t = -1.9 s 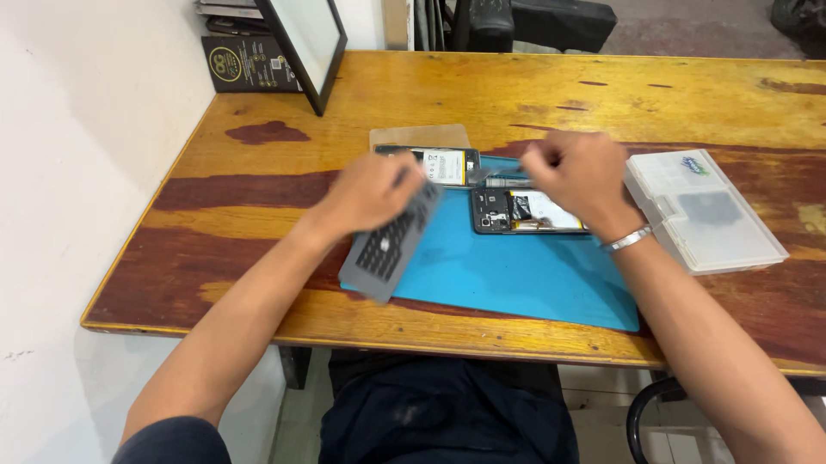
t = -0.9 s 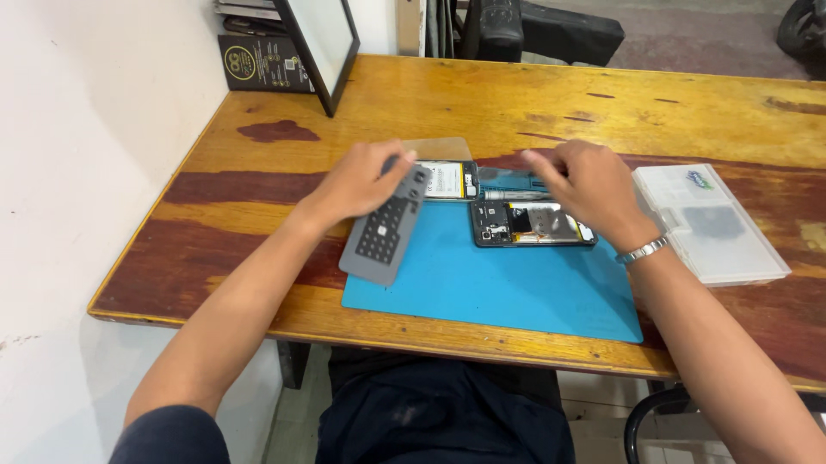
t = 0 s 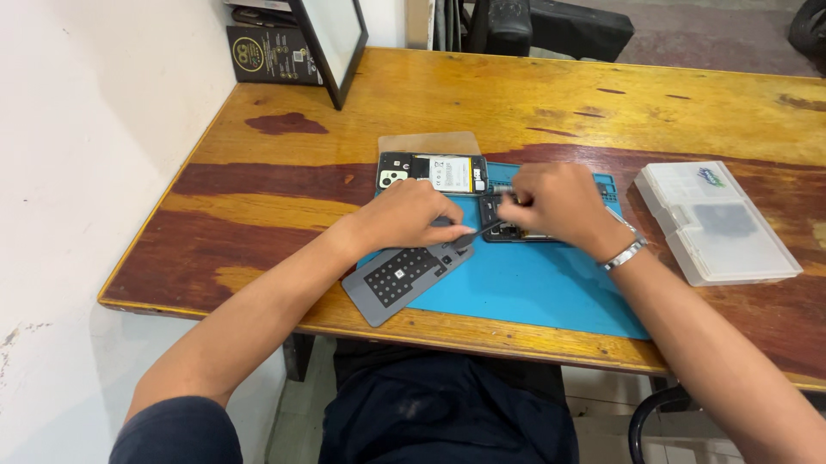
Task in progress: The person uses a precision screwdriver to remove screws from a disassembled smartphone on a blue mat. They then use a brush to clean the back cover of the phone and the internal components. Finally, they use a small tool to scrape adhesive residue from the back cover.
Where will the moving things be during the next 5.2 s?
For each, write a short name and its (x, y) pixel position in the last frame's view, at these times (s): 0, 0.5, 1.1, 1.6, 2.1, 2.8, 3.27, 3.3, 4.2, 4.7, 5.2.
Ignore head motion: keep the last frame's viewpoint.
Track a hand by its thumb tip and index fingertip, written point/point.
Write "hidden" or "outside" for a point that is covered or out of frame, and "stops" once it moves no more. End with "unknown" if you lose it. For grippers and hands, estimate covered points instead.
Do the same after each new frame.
gray phone back cover: (408, 269) (406, 270) (407, 268) (403, 268) (409, 272) (417, 266) (430, 263) (430, 262) (421, 256) (430, 248) (434, 270)
small black cleaning brush: (494, 226) (499, 225) (492, 228) (478, 236) (469, 246) (478, 238) (480, 242) (485, 237) (467, 260) (466, 271) (479, 244)
left hand: (466, 235)/(454, 232) (464, 237)/(450, 230) (465, 236)/(447, 229) (462, 235)/(447, 228) (460, 214)/(445, 219) (463, 204)/(454, 208) (466, 204)/(454, 211) (466, 204)/(454, 211) (441, 201)/(425, 204) (444, 187)/(430, 194) (445, 212)/(423, 219)
right hand: (504, 200)/(528, 205) (508, 200)/(533, 202) (496, 205)/(522, 212) (487, 212)/(514, 218) (467, 228)/(492, 229) (482, 215)/(510, 217) (480, 218)/(500, 223) (487, 210)/(507, 217) (464, 237)/(493, 236) (462, 247)/(499, 243) (477, 224)/(511, 229)

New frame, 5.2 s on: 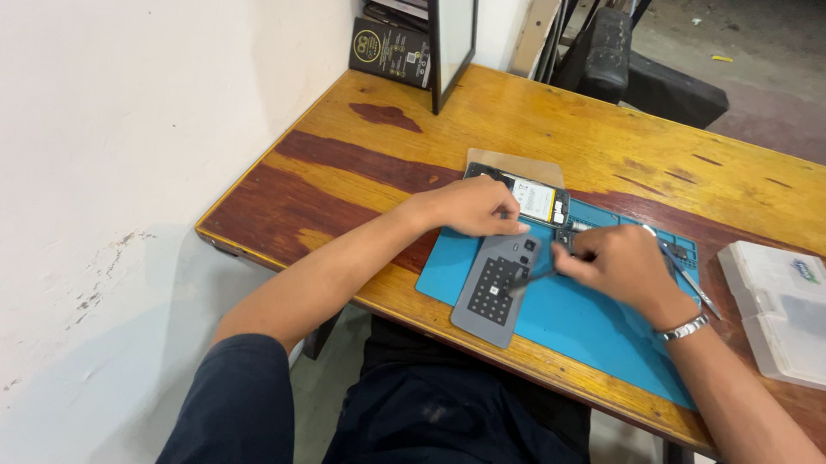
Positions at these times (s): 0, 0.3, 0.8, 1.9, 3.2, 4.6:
small black cleaning brush: (549, 272) (524, 282) (522, 291) (529, 272) (518, 306) (552, 271)
left hand: (523, 232)/(496, 233) (522, 228)/(485, 228) (523, 230)/(488, 229) (518, 215)/(495, 229) (522, 235)/(503, 237) (522, 231)/(500, 235)
right hand: (553, 252)/(584, 266) (528, 265)/(564, 278) (526, 272)/(559, 281) (536, 256)/(569, 268) (524, 288)/(559, 298) (559, 249)/(600, 269)

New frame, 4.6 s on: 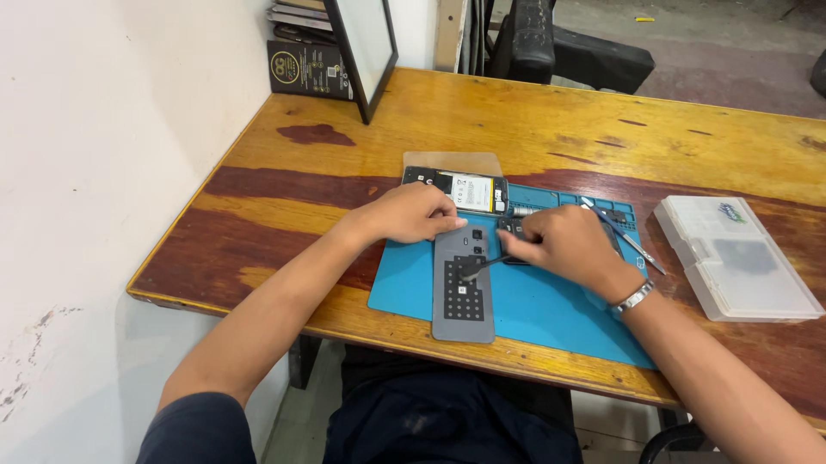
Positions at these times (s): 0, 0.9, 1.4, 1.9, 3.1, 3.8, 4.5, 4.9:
small black cleaning brush: (498, 259) (485, 293) (473, 294) (476, 286) (495, 233) (481, 267) (480, 272) (481, 286)
right hand: (500, 237)/(542, 248) (481, 278)/(532, 269) (475, 270)/(510, 273) (479, 264)/(517, 266) (501, 212)/(530, 226) (476, 252)/(517, 258) (482, 256)/(523, 262) (479, 267)/(524, 268)

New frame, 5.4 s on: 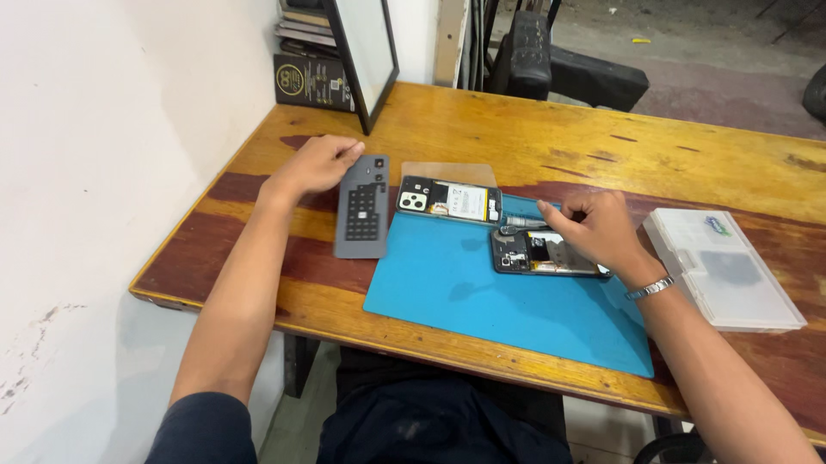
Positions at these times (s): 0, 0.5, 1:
gray phone back cover: (363, 208) (358, 230) (358, 230)
small black cleaning brush: (545, 226) (549, 223) (555, 203)
left hand: (362, 147)/(347, 164) (381, 167)/(369, 165) (431, 225)/(426, 176)
right hand: (542, 207)/(565, 233) (550, 200)/(569, 223) (570, 178)/(582, 216)

